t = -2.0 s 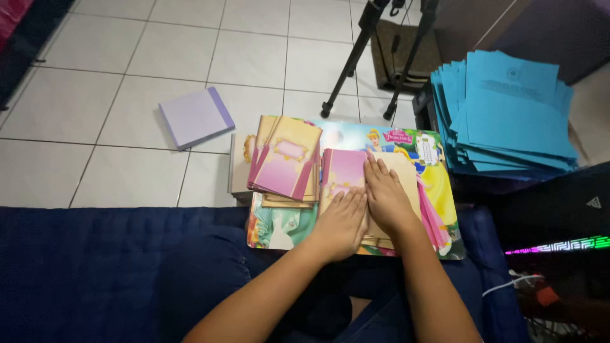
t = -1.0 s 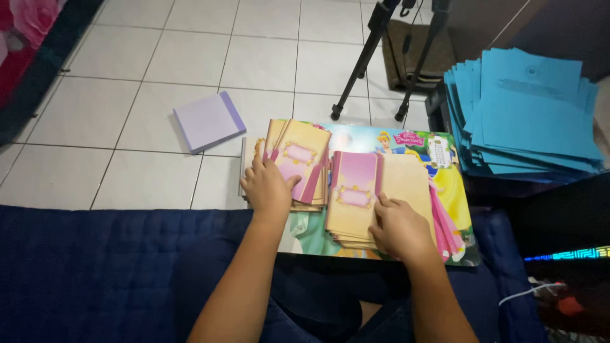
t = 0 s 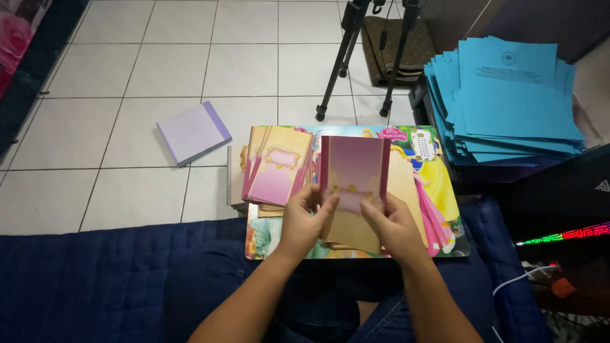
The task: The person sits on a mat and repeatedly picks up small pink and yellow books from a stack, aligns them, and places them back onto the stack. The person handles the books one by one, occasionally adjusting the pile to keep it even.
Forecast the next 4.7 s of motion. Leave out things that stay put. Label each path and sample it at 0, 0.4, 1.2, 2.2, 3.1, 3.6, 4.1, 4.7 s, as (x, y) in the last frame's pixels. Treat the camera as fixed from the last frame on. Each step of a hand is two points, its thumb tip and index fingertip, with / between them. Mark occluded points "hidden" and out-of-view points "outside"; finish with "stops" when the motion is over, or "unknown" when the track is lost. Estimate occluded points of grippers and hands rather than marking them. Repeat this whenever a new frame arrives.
pink and yellow folded card: (354, 192) (362, 190) (363, 196) (370, 195) (370, 195) (370, 195) hidden hidden
pink and yellow folded card: (280, 166) (280, 166) (280, 166) (274, 172) (348, 179) (364, 197) (370, 191) (355, 198)
left hand: (339, 200)/(331, 197) (335, 194)/(326, 193) (363, 222)/(365, 199) (285, 189)/(253, 175) (295, 202)/(311, 200) (354, 209)/(341, 197) (335, 195)/(329, 185) (369, 224)/(367, 200)
right hand: (355, 202)/(355, 204) (367, 198)/(402, 155) (369, 202)/(365, 178) (362, 218)/(363, 224) (388, 208)/(389, 190) (360, 217)/(370, 216) (383, 201)/(398, 195) (369, 207)/(366, 186)

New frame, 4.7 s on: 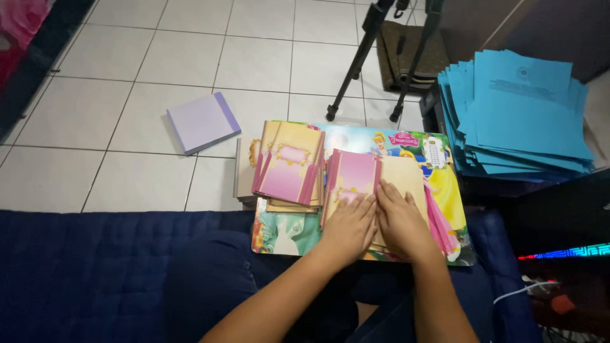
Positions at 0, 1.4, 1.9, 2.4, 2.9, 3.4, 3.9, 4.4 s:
pink and yellow folded card: (376, 198) (418, 188) (418, 188) (418, 188) hidden hidden hidden hidden
pink and yellow folded card: (290, 163) (297, 162) (363, 200) (377, 198) (380, 193) (381, 198) stops
left hand: (378, 227)/(378, 203) (295, 183)/(268, 160) (353, 198)/(352, 202) (355, 194)/(350, 193) (341, 187)/(340, 174) (382, 235)/(386, 209) (378, 234)/(383, 207) (370, 222)/(372, 197)
right hand: (379, 210)/(376, 189) (369, 213)/(376, 226) (380, 229)/(373, 201) (403, 194)/(355, 192) (393, 216)/(424, 175) (416, 220)/(425, 184) (410, 223)/(423, 194) (376, 187)/(376, 165)

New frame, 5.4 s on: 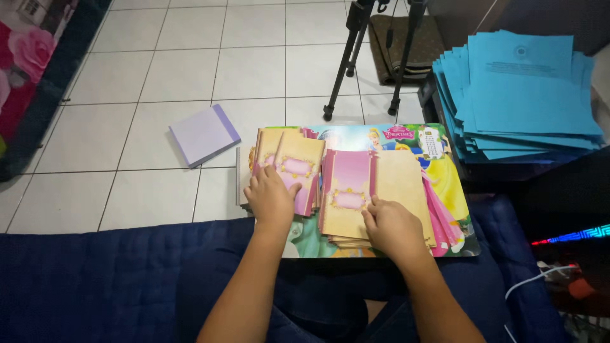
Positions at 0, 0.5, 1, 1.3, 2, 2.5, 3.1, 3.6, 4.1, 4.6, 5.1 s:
pink and yellow folded card: (295, 173) (348, 204) (368, 188) (369, 192) (369, 195) (367, 192) (370, 195) (370, 195) hidden hidden hidden
pink and yellow folded card: hidden (295, 173) (295, 173) (295, 173) (295, 173) (295, 173) (291, 174) (398, 189) (383, 189) (368, 193) (364, 196)
left hand: (299, 188)/(271, 174) (332, 211)/(343, 205) (354, 200)/(344, 193) (350, 196)/(346, 197) (374, 222)/(374, 200) (367, 219)/(367, 198) (301, 205)/(302, 195) (351, 209)/(362, 212) (319, 184)/(335, 179) (380, 229)/(384, 207) (366, 222)/(375, 203)
right hand: (364, 214)/(366, 215) (366, 218)/(403, 181) (386, 206)/(375, 196) (400, 188)/(381, 175) (385, 209)/(392, 184) (368, 177)/(364, 155) (363, 207)/(365, 197) (427, 177)/(396, 177) (405, 207)/(421, 180) (409, 208)/(412, 204) (377, 197)/(372, 169)

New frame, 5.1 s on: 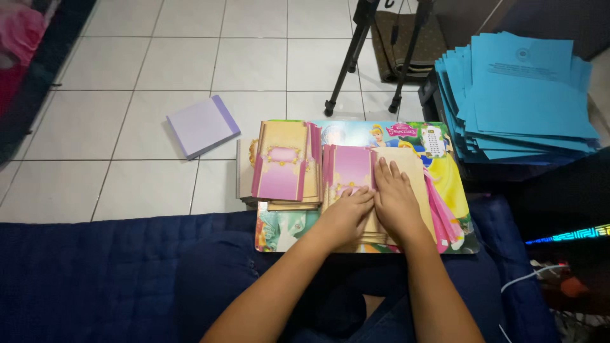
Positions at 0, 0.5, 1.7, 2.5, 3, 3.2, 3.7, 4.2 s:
pink and yellow folded card: (374, 191) (388, 184) (388, 184) (388, 184) (388, 184) (388, 184) (388, 184) hidden
pink and yellow folded card: (281, 160) (281, 160) (292, 160) (293, 158) (354, 189) (379, 191) (364, 197) (383, 190)
left hand: (368, 217)/(378, 199) (288, 175)/(260, 164) (296, 189)/(261, 170) (280, 178)/(261, 158) (356, 207)/(358, 205) (360, 199)/(322, 168) (350, 190)/(345, 197) (382, 215)/(384, 195)
right hand: (380, 192)/(375, 165) (378, 195)/(378, 168) (379, 194)/(378, 168) (379, 194)/(378, 168) (373, 213)/(364, 191) (378, 198)/(371, 210) (349, 226)/(364, 174) (408, 198)/(426, 168)

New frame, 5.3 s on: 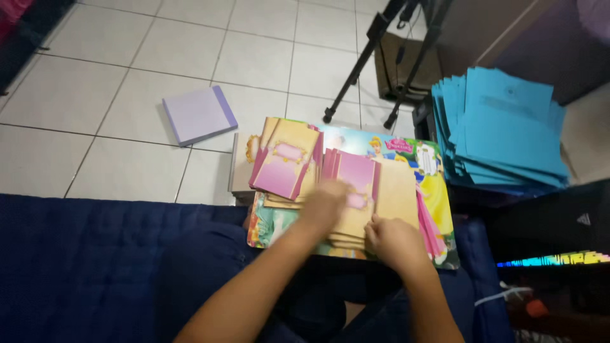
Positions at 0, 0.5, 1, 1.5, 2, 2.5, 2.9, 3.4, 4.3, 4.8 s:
pink and yellow folded card: (376, 200) (414, 182) (414, 182) (414, 182) hidden hidden hidden hidden hidden hidden
pink and yellow folded card: (286, 159) (292, 159) (360, 197) (375, 192) (376, 195) (375, 198) (373, 198) (370, 197) stops
left hand: (344, 197)/(347, 191) (299, 176)/(265, 154) (359, 208)/(361, 206) (362, 201)/(353, 185) (348, 198)/(345, 192) (375, 230)/(382, 216) (368, 231)/(371, 199) (355, 216)/(365, 204) (279, 177)/(253, 150) (283, 184)/(259, 160)
right hand: (364, 228)/(371, 233) (371, 216)/(373, 232) (376, 225)/(391, 196) (377, 212)/(377, 212) (382, 210)/(395, 207) (392, 213)/(397, 210) (367, 215)/(373, 191) (368, 197)/(372, 176) (350, 205)/(368, 207) (365, 218)/(372, 223)

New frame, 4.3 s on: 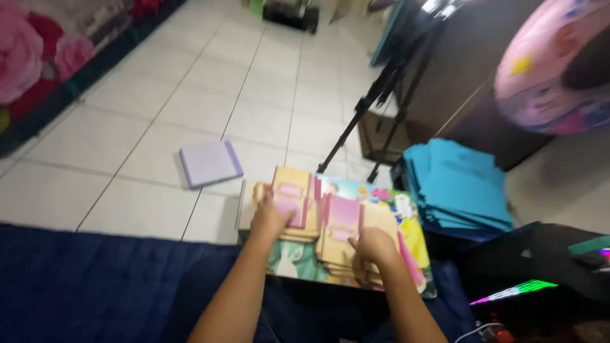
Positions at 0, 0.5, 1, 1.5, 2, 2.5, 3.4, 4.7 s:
pink and yellow folded card: (289, 197) (289, 197) (301, 205) (300, 197) (362, 211) (384, 238) (365, 234) (365, 235)
left hand: (293, 211)/(271, 189) (294, 219)/(276, 197) (295, 231)/(294, 226) (295, 226)/(289, 226) (359, 235)/(355, 238) (357, 208)/(336, 184) (367, 247)/(376, 230) (317, 239)/(311, 215)
right hand: (349, 239)/(364, 243) (363, 249)/(368, 255) (364, 241)/(370, 252) (380, 240)/(379, 256) (367, 239)/(398, 203) (391, 228)/(394, 218) (378, 227)/(388, 224) (367, 241)/(369, 220)

